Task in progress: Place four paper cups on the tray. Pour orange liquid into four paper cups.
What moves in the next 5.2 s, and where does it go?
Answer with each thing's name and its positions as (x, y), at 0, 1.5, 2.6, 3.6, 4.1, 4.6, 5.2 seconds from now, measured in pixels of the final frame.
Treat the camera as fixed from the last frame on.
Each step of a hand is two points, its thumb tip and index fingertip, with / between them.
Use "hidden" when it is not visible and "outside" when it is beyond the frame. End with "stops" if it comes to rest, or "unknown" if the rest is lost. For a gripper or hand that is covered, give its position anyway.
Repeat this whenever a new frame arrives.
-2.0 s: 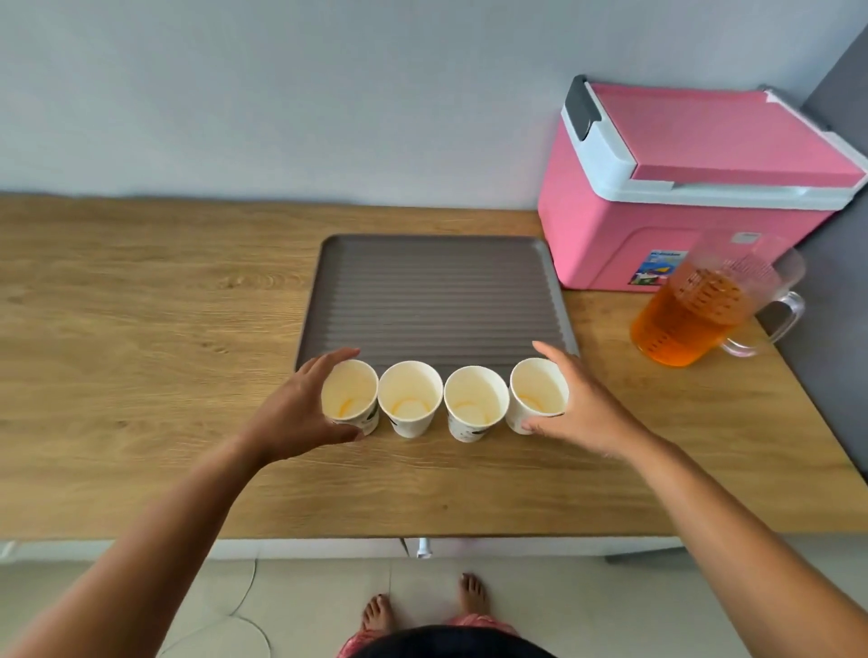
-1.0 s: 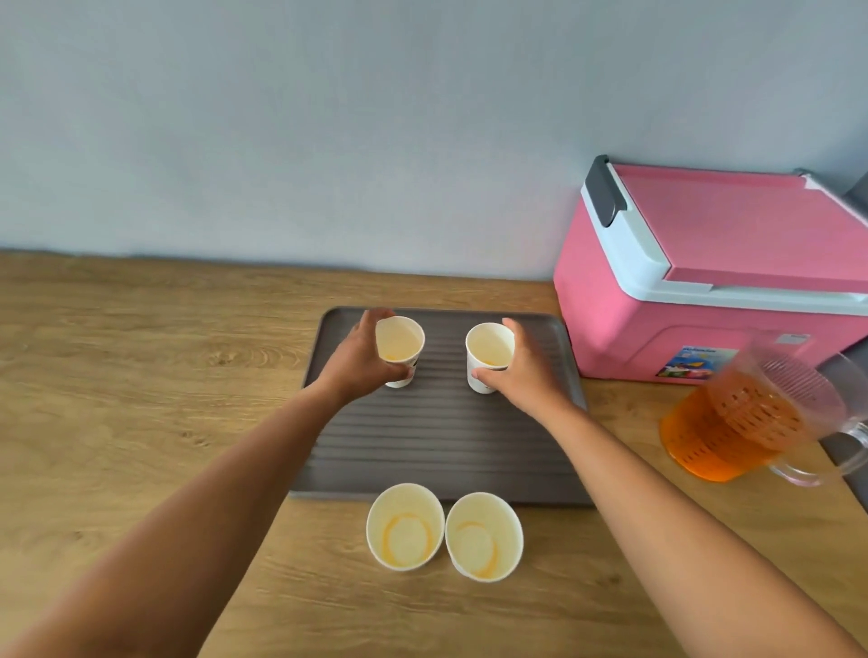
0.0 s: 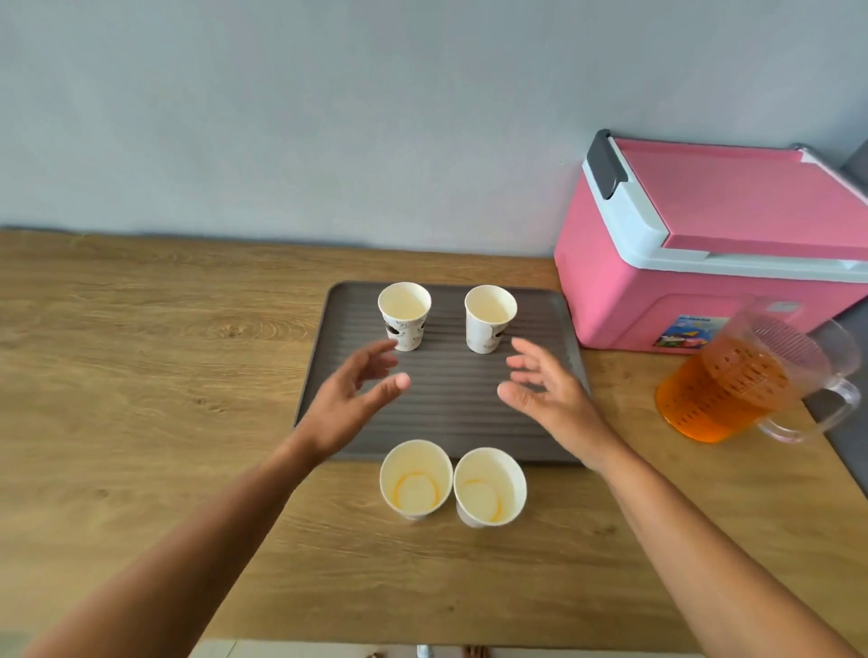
white paper cup: (415, 479) (405, 385) stops
white paper cup: (488, 487) (504, 391) (577, 403) (577, 403) (516, 396) (532, 384) (515, 399)
clear plastic measuring jug: (743, 377) (743, 377) (743, 377) (671, 391) (627, 411) (644, 411) (632, 421)
left hand: (412, 384)/(400, 344) (429, 417)/(394, 340) (784, 317)/(774, 343) (655, 395)/(633, 308) (524, 425)/(487, 342) (536, 405)/(509, 342) (525, 417)/(495, 353)
right hand: (497, 393)/(510, 341) (483, 416)/(515, 358) (865, 394)/(850, 369) (777, 335)/(748, 350) (696, 338)/(683, 365) (699, 325)/(700, 374) (666, 331)/(667, 381)

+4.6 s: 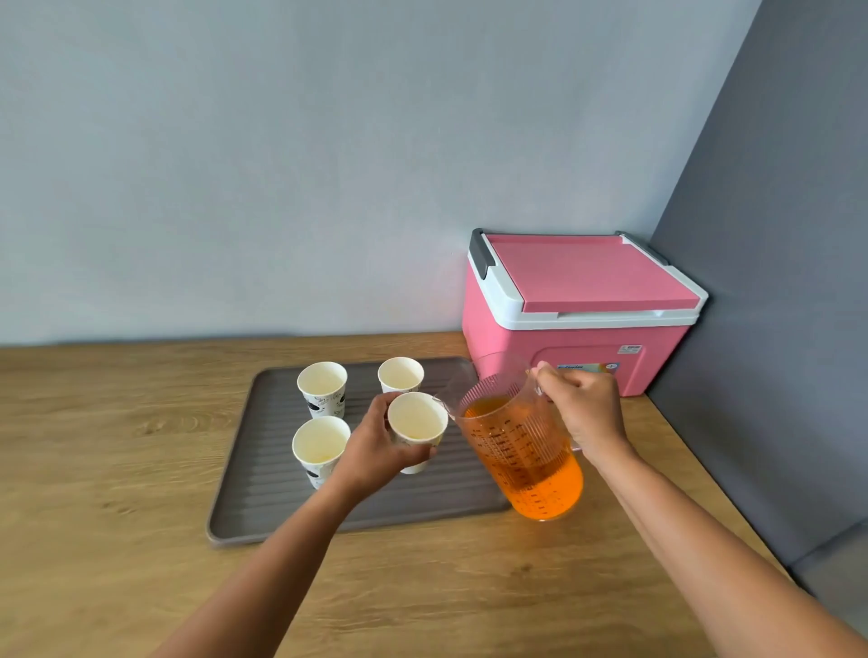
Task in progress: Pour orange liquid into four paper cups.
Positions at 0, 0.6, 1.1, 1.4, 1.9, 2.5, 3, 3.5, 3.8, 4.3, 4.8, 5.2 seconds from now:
white paper cup: (416, 427) (402, 440) (396, 448) (399, 448) (401, 449) (398, 448) (399, 446) (401, 448) stops
left hand: (433, 450)/(406, 398) (423, 461)/(394, 409) (420, 469)/(390, 415) (421, 470)/(391, 417) stops
right hand: (538, 363)/(540, 399) (513, 370)/(519, 409) (499, 374)/(501, 397) (498, 373)/(504, 400) (496, 375)/(509, 401) (490, 370)/(509, 399) stops

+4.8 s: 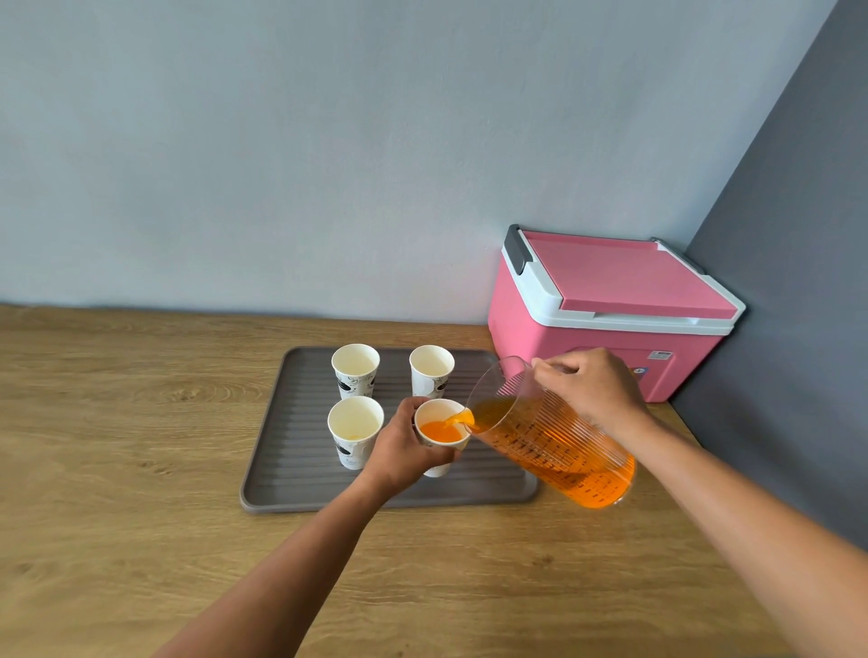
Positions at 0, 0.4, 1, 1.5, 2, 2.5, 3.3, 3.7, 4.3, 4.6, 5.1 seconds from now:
clear plastic measuring jug: (549, 433) (549, 434) (549, 436) (548, 437) (550, 439) (551, 442) (543, 444) (540, 442) (535, 435) (521, 427) (490, 426)
left hand: (461, 451)/(434, 401) (461, 452)/(434, 402) (462, 457)/(434, 406) (461, 457)/(433, 407) (462, 458)/(433, 407) (462, 461)/(433, 409) (460, 442)/(431, 394) (454, 446)/(423, 402) (445, 423)/(409, 368) (398, 428)/(341, 366) (375, 445)/(342, 406)
right hand: (533, 360)/(550, 385) (533, 361)/(551, 385) (533, 362)/(550, 381) (532, 364)/(546, 380) (532, 365)/(547, 383) (535, 368)/(548, 388) (561, 365)/(566, 401) (565, 366)/(568, 402) (554, 355)/(550, 378) (534, 348)/(544, 386) (498, 341)/(508, 382)

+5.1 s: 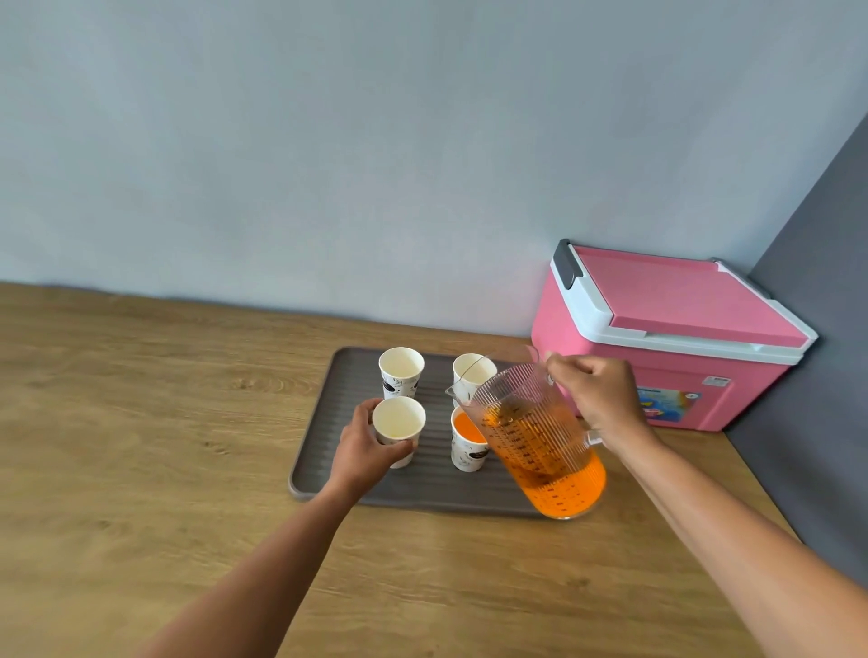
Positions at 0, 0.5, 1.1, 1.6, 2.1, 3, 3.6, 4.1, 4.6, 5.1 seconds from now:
white paper cup: (399, 427) (408, 415) (406, 428) (407, 432) (408, 431) (416, 430) (416, 431) (416, 433) (420, 435) (420, 438)
left hand: (416, 445)/(387, 405) (425, 444)/(398, 389) (423, 457)/(397, 398) (423, 461)/(398, 404) (425, 459)/(400, 402) (433, 456)/(407, 401) (434, 455)/(408, 401) (435, 456)/(407, 401) stops
right hand: (546, 352)/(554, 393) (531, 351)/(527, 369) (510, 356)/(512, 361) (501, 356)/(505, 364) (501, 354)/(505, 362) (505, 351)/(509, 359) (503, 351)/(508, 360) (505, 351)/(511, 360) stops

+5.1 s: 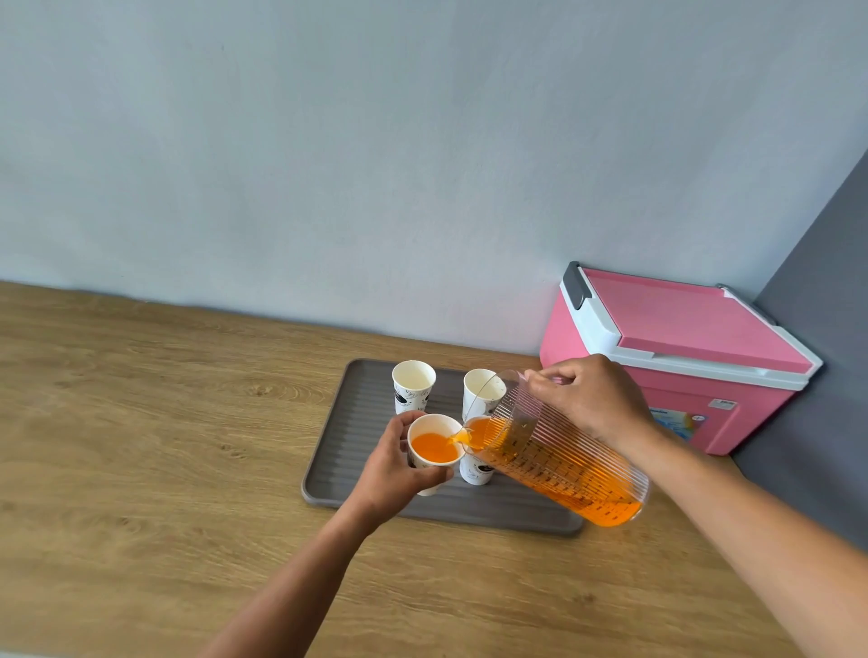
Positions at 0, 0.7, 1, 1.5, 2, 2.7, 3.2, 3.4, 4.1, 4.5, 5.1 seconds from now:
white paper cup: (412, 385) (412, 385) (412, 385) (412, 385) (412, 385) (412, 385) (412, 385) (412, 385) (412, 385) (413, 381) (440, 345)
white paper cup: (435, 448) (438, 454) (437, 454) (435, 454) (431, 450) (426, 440) (415, 434) (415, 434) (413, 442) stops
clear plastic measuring jug: (556, 449) (560, 455) (560, 454) (555, 452) (551, 450) (540, 449) (534, 443) (539, 440) (537, 417) (541, 402) (549, 369)
left hand: (452, 471)/(426, 416) (454, 478)/(428, 422) (455, 477)/(428, 422) (455, 475)/(428, 423) (453, 473)/(425, 421) (443, 463)/(417, 413) (432, 456)/(407, 411) (432, 456)/(407, 412) (427, 395)/(387, 359) (432, 400)/(409, 363) (458, 365)/(439, 317)
right hand: (524, 371)/(529, 378) (526, 374)/(532, 385) (525, 374)/(531, 384) (520, 375)/(526, 385) (516, 374)/(522, 382) (535, 366)/(545, 403) (553, 363)/(551, 396) (560, 361)/(558, 397) (556, 340)/(558, 373) (555, 329)/(557, 362) (557, 298)/(559, 331)

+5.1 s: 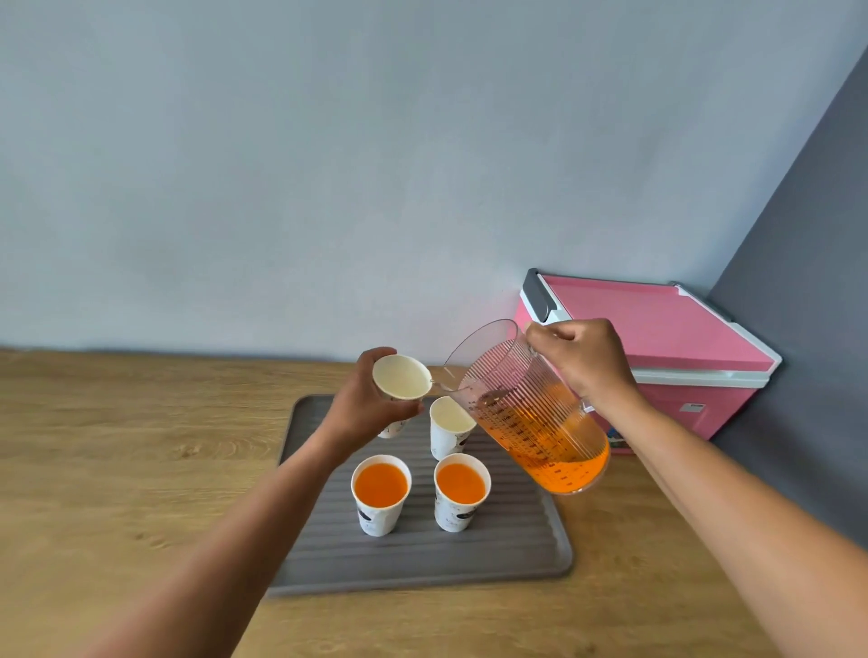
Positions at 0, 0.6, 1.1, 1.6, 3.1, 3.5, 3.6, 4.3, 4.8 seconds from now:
white paper cup: (399, 389) (409, 414) (419, 432) (426, 446) (428, 461) stops
clear plastic measuring jug: (528, 408) (541, 411) (555, 422) (564, 433) (566, 439) stops
left hand: (422, 406)/(394, 351) (432, 434)/(403, 375) (446, 452)/(414, 387) (451, 466)/(421, 399) (459, 476)/(421, 414) stops
right hand: (528, 324)/(536, 364) (509, 321)/(514, 336) (513, 332)/(524, 347) (516, 341)/(527, 349) (508, 350)/(522, 358) stops

